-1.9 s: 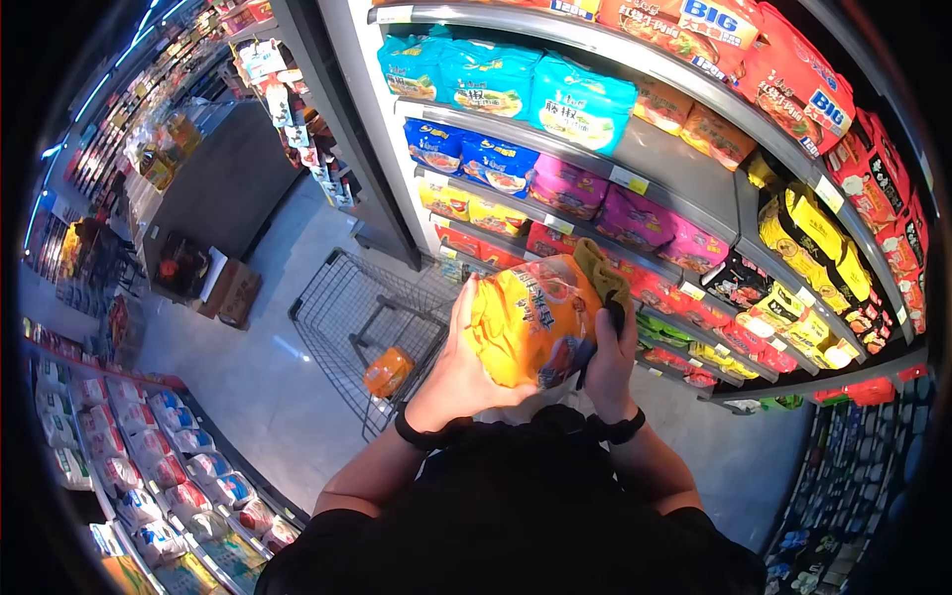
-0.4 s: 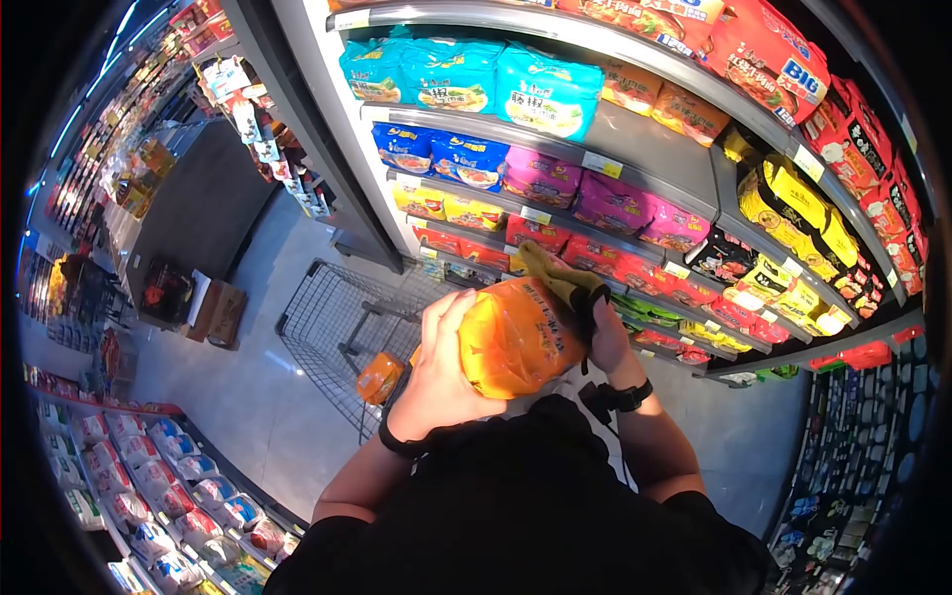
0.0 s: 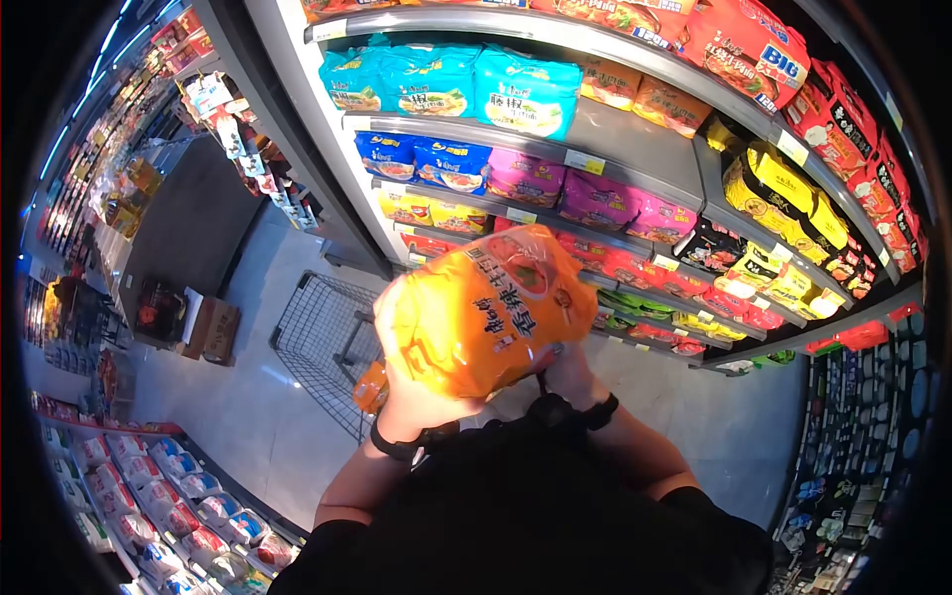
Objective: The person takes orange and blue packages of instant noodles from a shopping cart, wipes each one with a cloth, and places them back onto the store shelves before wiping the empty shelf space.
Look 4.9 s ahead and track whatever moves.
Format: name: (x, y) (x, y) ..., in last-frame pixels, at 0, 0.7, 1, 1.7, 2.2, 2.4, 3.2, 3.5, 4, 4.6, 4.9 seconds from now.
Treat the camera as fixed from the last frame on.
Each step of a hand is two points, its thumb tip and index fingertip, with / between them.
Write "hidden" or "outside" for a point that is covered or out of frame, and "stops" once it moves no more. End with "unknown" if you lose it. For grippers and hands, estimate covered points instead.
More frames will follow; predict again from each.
orange instant noodle multipack: (488, 312) (477, 320) (450, 323) (444, 326) (450, 324) (451, 316) (456, 351) (458, 337) (446, 307) (522, 232) (626, 209)
olive-yellow cleaning cloth: (547, 372) (591, 280) (555, 296) (508, 304) (525, 286) (491, 361) (504, 283) (532, 256) (555, 294) (601, 320) (688, 278)
left hand: (492, 394)/(415, 288) (434, 347)/(453, 304) (371, 321)/(421, 292) (361, 348)/(424, 293) (408, 378)/(425, 305) (419, 375)/(440, 311) (399, 362)/(430, 318) (373, 342)/(419, 304) (397, 325)/(440, 314) (535, 319)/(492, 254) (625, 290)/(595, 214)
right hand: (562, 319)/(524, 300) (587, 300)/(586, 266) (544, 316)/(549, 275) (494, 352)/(491, 277) (510, 345)/(513, 251) (490, 415)/(444, 347) (524, 324)/(488, 262) (541, 274)/(518, 229) (558, 281)/(510, 279) (617, 292)/(585, 273) (689, 254)/(671, 236)

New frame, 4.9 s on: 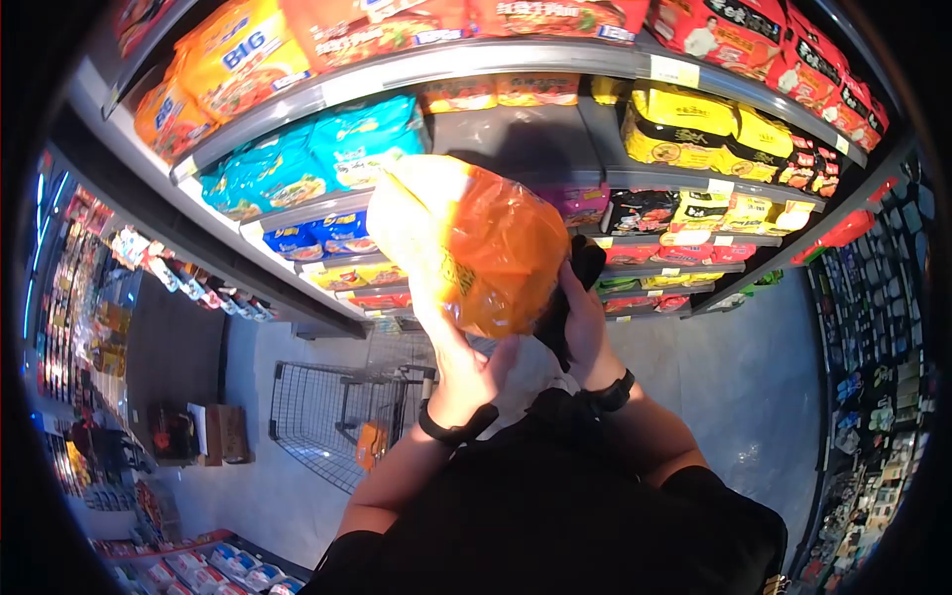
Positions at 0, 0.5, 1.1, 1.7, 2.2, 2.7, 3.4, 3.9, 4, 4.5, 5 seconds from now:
orange instant noodle multipack: (470, 245) (533, 130) (559, 118) (556, 117) stops
orange instant noodle multipack: (370, 445) (370, 445) (370, 445) (370, 445) (370, 445) (370, 445) (370, 445) (371, 440) (373, 442) (355, 437) (343, 352)
olive-yellow cleaning cloth: (573, 290) (600, 159) (626, 178) (650, 226) (652, 243) (628, 260) (413, 315) (390, 352) (393, 354) (391, 343) (355, 298)
left hand: (495, 334)/(423, 277) (567, 171)/(508, 128) (576, 138)/(519, 97) (544, 114)/(505, 96) (528, 129)/(513, 97) (518, 150)/(489, 124) (332, 413)/(331, 416) (366, 442)/(365, 442) (368, 443)/(367, 443) (340, 429)/(342, 428) (304, 356)/(316, 339)
right hand: (563, 264)/(540, 248) (590, 139)/(567, 142) (630, 188)/(624, 181) (654, 231)/(642, 223) (659, 247)/(646, 240) (640, 262)/(623, 247) (420, 304)/(415, 305) (381, 341)/(399, 346) (384, 343)/(403, 348) (396, 322)/(394, 332) (360, 321)/(347, 296)

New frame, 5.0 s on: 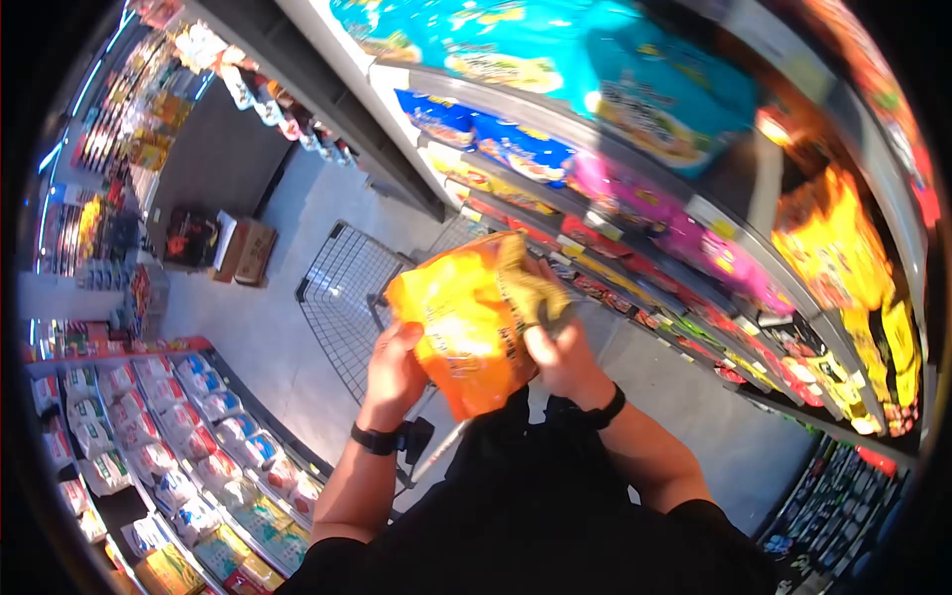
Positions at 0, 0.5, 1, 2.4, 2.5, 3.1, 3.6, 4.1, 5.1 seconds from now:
orange instant noodle multipack: (461, 323) (668, 405) (722, 437) (752, 433) (750, 430) (755, 388) (729, 382) (724, 390) (708, 398)
olive-yellow cleaning cloth: (533, 290) (714, 389) (758, 422) (798, 388) (789, 352) (771, 391) (756, 419) (824, 388) (797, 449)
left hand: (416, 330)/(437, 298) (653, 395)/(665, 350) (714, 418)/(730, 384) (735, 424)/(747, 391) (727, 424)/(739, 391) (740, 430)/(733, 375) (639, 394)/(689, 366) (658, 409)/(687, 374) (658, 410)/(686, 379)
right hand: (526, 329)/(521, 279) (682, 437)/(704, 389) (722, 469)/(748, 419) (790, 400)/(811, 358) (795, 363)/(797, 328) (787, 369)/(766, 344) (786, 380)/(778, 347) (824, 408)/(825, 372) (759, 500)/(783, 464)

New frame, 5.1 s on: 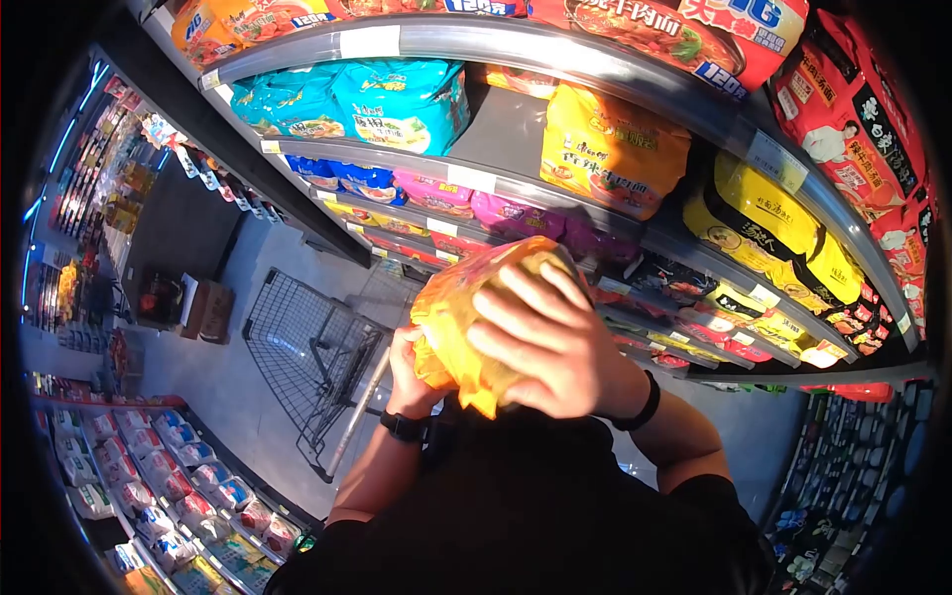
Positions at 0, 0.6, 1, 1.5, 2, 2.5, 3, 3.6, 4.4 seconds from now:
orange instant noodle multipack: (479, 320) (489, 330) (469, 315) (470, 310) (455, 314) (469, 324) (457, 312) (472, 297) (482, 324)
olive-yellow cleaning cloth: (521, 320) (582, 280) (560, 306) (516, 316) (502, 319) (509, 272) (474, 295) (483, 300) (472, 289)
left hand: (412, 327)/(454, 306) (377, 326)/(425, 293) (407, 291)/(458, 277) (430, 315)/(453, 283) (428, 319)/(443, 278) (438, 335)/(447, 294) (413, 307)/(443, 270) (438, 306)/(445, 276) (438, 311)/(439, 280)
right hand: (506, 392)/(482, 329) (595, 263)/(559, 266) (571, 326)/(560, 284) (516, 335)/(518, 289) (499, 359)/(494, 287) (518, 281)/(509, 225) (476, 349)/(454, 291) (480, 353)/(456, 312) (487, 290)/(469, 258)

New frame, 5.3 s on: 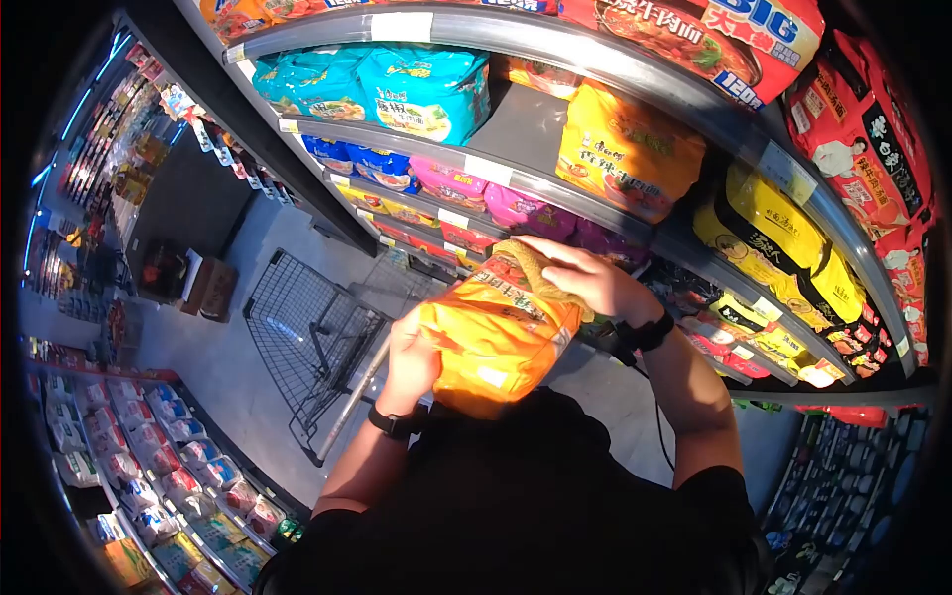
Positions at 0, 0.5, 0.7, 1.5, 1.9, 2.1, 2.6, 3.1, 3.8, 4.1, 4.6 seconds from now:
orange instant noodle multipack: (494, 335) (457, 292) (450, 272) (483, 142) (498, 136) (495, 140) (475, 121) (508, 106) (525, 111) (526, 111) (534, 118)
olive-yellow cleaning cloth: (535, 271) (553, 308) (551, 327) (558, 328) (549, 322) (552, 274) (493, 230) (509, 179) (650, 222) (668, 212) (674, 219)
left hand: (438, 315)/(456, 297) (374, 274)/(419, 251) (375, 262)/(408, 239) (433, 143)/(432, 125) (520, 188)/(413, 102) (503, 185)/(442, 95) (465, 167)/(409, 93) (457, 135)/(453, 67) (495, 120)/(511, 68) (497, 122)/(513, 70) (505, 121)/(521, 76)
right hand: (544, 271)/(517, 242) (552, 281)/(511, 271) (556, 292)/(517, 275) (585, 311)/(555, 299) (576, 303)/(551, 287) (571, 263)/(572, 232) (496, 222)/(525, 170) (513, 164)/(537, 139) (661, 198)/(681, 192) (683, 190)/(687, 179) (689, 187)/(693, 191)

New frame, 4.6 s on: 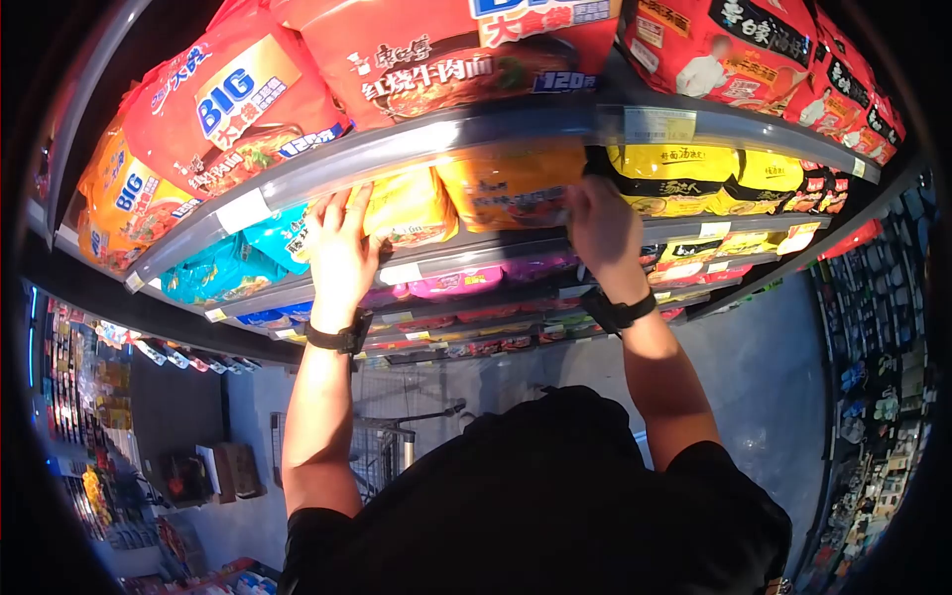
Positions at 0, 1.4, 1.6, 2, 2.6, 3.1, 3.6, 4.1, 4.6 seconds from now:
orange instant noodle multipack: (513, 186) (553, 183) stops
orange instant noodle multipack: (405, 208) (426, 197) stops
olive-yellow cleaning cloth: (577, 226) (427, 307) (396, 320) (376, 348) (373, 370) (368, 374) (396, 383) (392, 390) (390, 394)
pair of teal noodle multipacks: (256, 250) (256, 250) (256, 250) (261, 257) (261, 258) (258, 262) (251, 266) (234, 340) (245, 441)
left hand: (381, 232)/(368, 185) (298, 248)/(296, 217) (301, 255)/(297, 222) (257, 236)/(251, 221) (248, 245)/(248, 234) (237, 248)/(233, 236) (230, 261)/(221, 260) (170, 315)/(162, 315) (201, 462)/(193, 459)
right hand: (574, 188)/(581, 187) (416, 300)/(409, 272) (385, 317)/(379, 290) (365, 337)/(363, 315) (368, 356)/(364, 336) (363, 362)/(359, 341) (389, 370)/(389, 349) (386, 380)/(383, 358) (381, 390)/(375, 372)

